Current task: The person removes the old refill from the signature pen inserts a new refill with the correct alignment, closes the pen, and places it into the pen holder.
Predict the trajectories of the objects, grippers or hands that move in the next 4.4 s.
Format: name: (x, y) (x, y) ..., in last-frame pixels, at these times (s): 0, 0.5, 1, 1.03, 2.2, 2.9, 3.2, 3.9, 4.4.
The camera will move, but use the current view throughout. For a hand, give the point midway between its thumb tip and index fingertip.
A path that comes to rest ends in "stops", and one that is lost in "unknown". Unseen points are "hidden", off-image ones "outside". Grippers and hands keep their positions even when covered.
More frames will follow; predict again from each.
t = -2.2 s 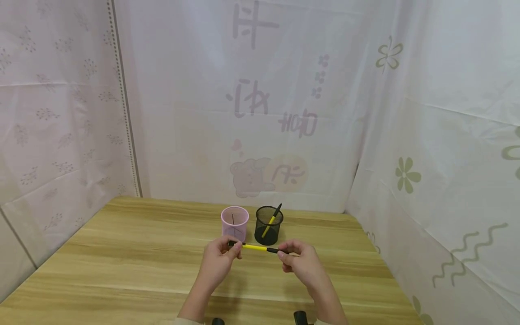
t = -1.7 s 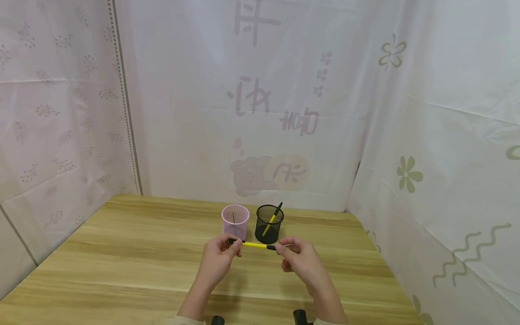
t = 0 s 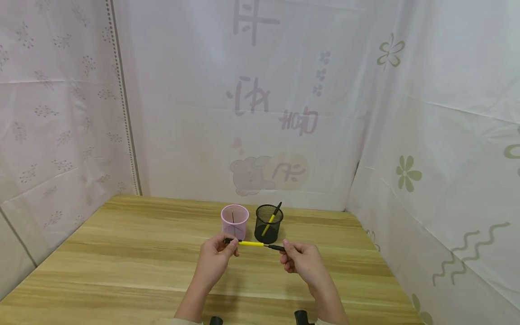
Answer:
yellow pen barrel with black end: (245, 243) (238, 240) (232, 239) (231, 239) (210, 262) (210, 266) (211, 267) (211, 268) (228, 265)
left hand: (247, 243) (241, 239) (235, 238) (234, 238) (215, 263) (217, 271) (217, 271) (218, 269) (239, 257)

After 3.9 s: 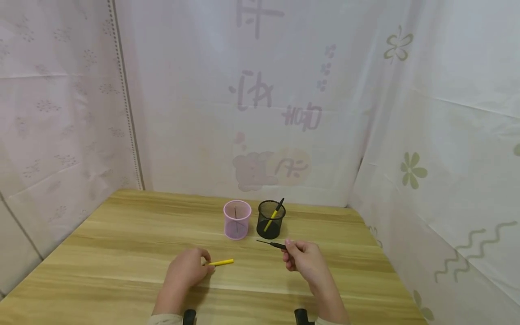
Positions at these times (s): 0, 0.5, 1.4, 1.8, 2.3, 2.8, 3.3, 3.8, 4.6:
yellow pen barrel with black end: (214, 264) (231, 261) stops
thin pen refill: (266, 242) (268, 243) (262, 244) (260, 246) (259, 247) (259, 244) (259, 246) (258, 248) (244, 241)
left hand: (221, 264) (242, 253) (258, 241) (259, 244) (255, 246) (251, 243) (266, 244) (264, 249) (248, 242)

